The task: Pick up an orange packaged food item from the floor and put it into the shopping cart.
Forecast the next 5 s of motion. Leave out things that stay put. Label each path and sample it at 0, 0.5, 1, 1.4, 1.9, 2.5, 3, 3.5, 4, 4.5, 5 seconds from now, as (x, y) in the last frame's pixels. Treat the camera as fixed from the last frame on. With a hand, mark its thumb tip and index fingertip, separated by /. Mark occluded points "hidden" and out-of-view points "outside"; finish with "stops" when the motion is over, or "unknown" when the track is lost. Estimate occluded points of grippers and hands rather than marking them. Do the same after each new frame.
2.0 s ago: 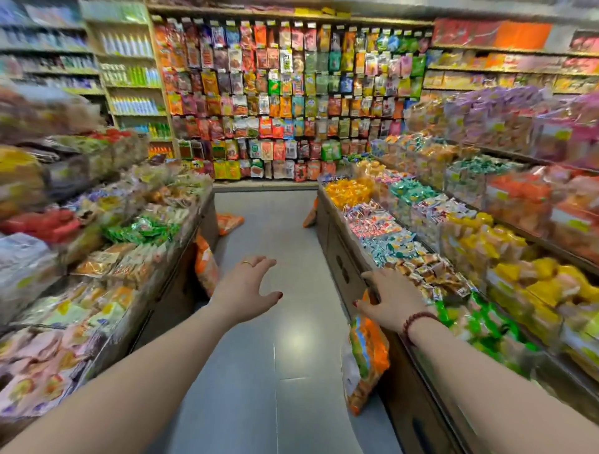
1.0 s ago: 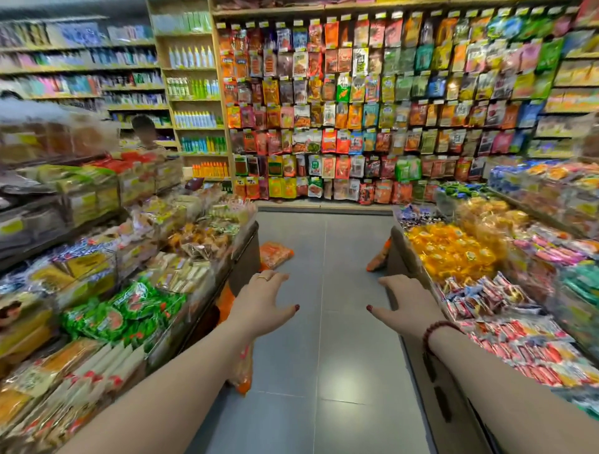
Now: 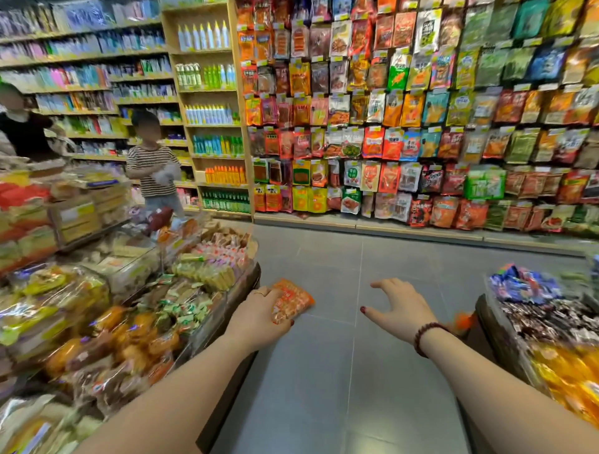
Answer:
orange bag of rice crackers: (289, 301) (289, 301) (289, 301) (289, 301) (289, 301) (289, 301) (289, 301) (289, 301) (289, 301) (289, 301) (283, 283)
left hand: (293, 319)/(282, 289) (309, 247)/(300, 234) (310, 224)/(301, 217) (302, 213)/(294, 208) (297, 207)/(286, 206) (284, 220)/(275, 224) (284, 239)/(280, 247) (295, 275)/(296, 285) (288, 304)/(292, 316) (287, 301)/(289, 312) (295, 283)/(295, 290)
right hand: (361, 304)/(369, 281) (349, 233)/(351, 222) (337, 211)/(337, 205) (320, 201)/(319, 197) (310, 196)/(306, 194) (284, 206)/(276, 206) (267, 224)/(259, 227) (270, 262)/(262, 265) (269, 289)/(262, 291) (271, 291)/(265, 290) (276, 271)/(270, 273)

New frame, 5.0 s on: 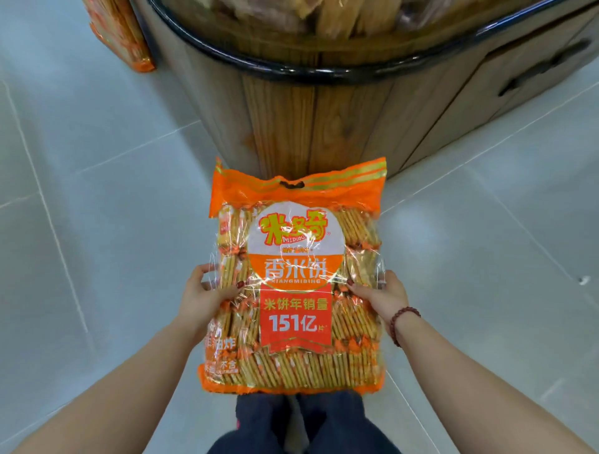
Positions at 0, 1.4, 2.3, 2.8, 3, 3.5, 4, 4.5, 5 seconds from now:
orange bag of rice crackers: (296, 283) hidden hidden hidden hidden outside outside outside outside

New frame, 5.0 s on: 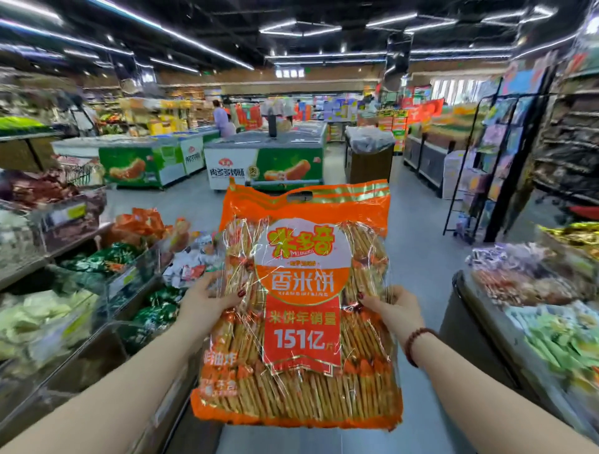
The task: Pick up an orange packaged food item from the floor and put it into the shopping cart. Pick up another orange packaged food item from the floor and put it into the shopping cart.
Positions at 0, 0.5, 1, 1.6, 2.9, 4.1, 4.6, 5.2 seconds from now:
orange bag of rice crackers: (301, 304) (290, 214) (287, 191) (277, 205) (274, 209) hidden hidden hidden
left hand: (242, 296)/(222, 270) (257, 217)/(243, 207) (259, 191)/(247, 184) (259, 216)/(253, 212) (307, 214)/(310, 217) unknown
right hand: (357, 298)/(371, 300) (325, 219)/(332, 221) (311, 193)/(317, 198) (294, 214)/(300, 210) (327, 219)/(339, 223) unknown

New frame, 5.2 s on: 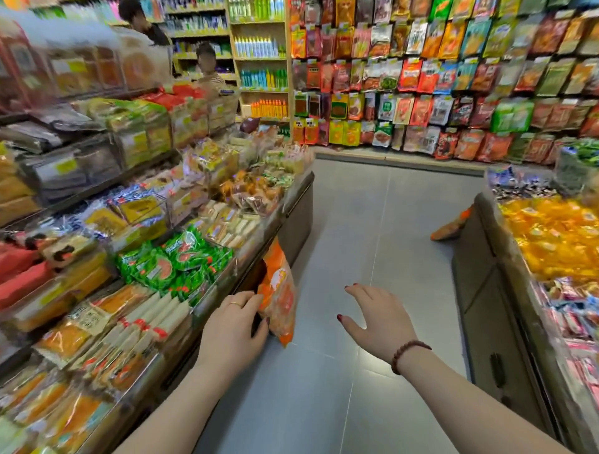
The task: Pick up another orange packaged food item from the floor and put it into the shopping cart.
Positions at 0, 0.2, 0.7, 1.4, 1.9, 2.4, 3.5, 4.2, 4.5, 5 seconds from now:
orange bag of rice crackers: (278, 293) (278, 293) (278, 293) (278, 293) (278, 293) (278, 293) (284, 278) (265, 191) (231, 198) hidden
left hand: (264, 328)/(263, 304) (282, 276)/(278, 259) (299, 214)/(294, 205) (305, 229)/(294, 226) (294, 268)/(281, 275) (282, 303)/(267, 319) (291, 296)/(284, 300) (322, 239)/(327, 219) (332, 246)/(330, 240) unknown
right hand: (341, 313)/(345, 287) (338, 261)/(341, 241) (334, 203)/(333, 192) (325, 199)/(317, 194) (303, 229)/(295, 226) (289, 266)/(284, 260) (297, 256)/(293, 253) (246, 149)/(241, 172) (211, 125)/(161, 178) outside

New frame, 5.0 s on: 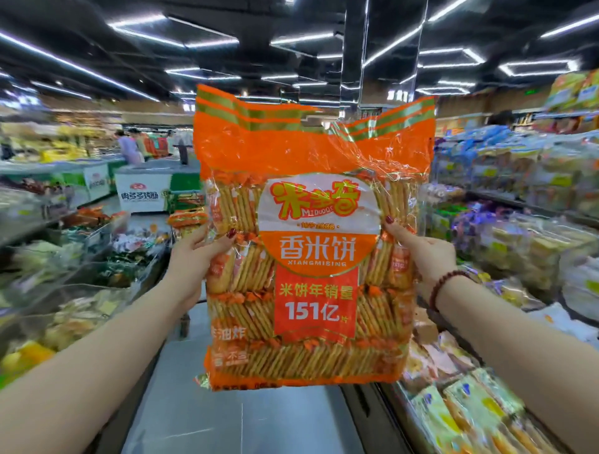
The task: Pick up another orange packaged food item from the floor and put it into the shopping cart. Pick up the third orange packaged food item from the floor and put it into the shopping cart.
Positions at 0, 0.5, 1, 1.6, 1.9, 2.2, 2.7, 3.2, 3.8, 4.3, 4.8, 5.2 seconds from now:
orange bag of rice crackers: (314, 245) (242, 215) (220, 204) (217, 192) (207, 187) (204, 183) (201, 181) (189, 184) (189, 195) (188, 195) (188, 192) hidden
left hand: (235, 235)/(222, 220) (199, 214)/(197, 206) (189, 206)/(189, 201) (192, 190)/(184, 188) (184, 183)/(178, 181) (184, 178)/(176, 178) (180, 175)/(175, 176) (171, 178)/(167, 181) (183, 202)/(176, 199) (184, 202)/(183, 204) (211, 194)/(213, 196) (248, 201)/(252, 203)
right hand: (380, 221)/(399, 246) (290, 198)/(303, 212) (254, 193)/(264, 202) (240, 186)/(248, 193) (229, 178)/(235, 188) (221, 178)/(230, 182) (215, 174)/(222, 180) (202, 178)/(208, 183) (200, 201)/(205, 199) (198, 202)/(202, 203) (222, 200)/(226, 202) (258, 214)/(265, 213)

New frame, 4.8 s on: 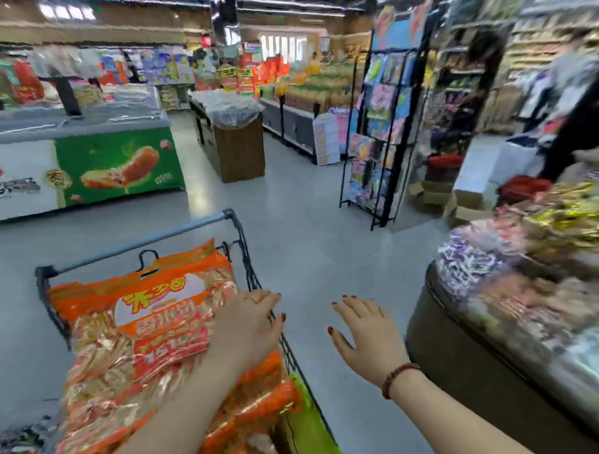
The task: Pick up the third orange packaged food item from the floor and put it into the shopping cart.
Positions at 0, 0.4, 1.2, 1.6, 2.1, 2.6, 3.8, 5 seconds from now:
left hand: (280, 321)/(277, 313) outside unknown
right hand: (332, 338)/(335, 323) outside unknown

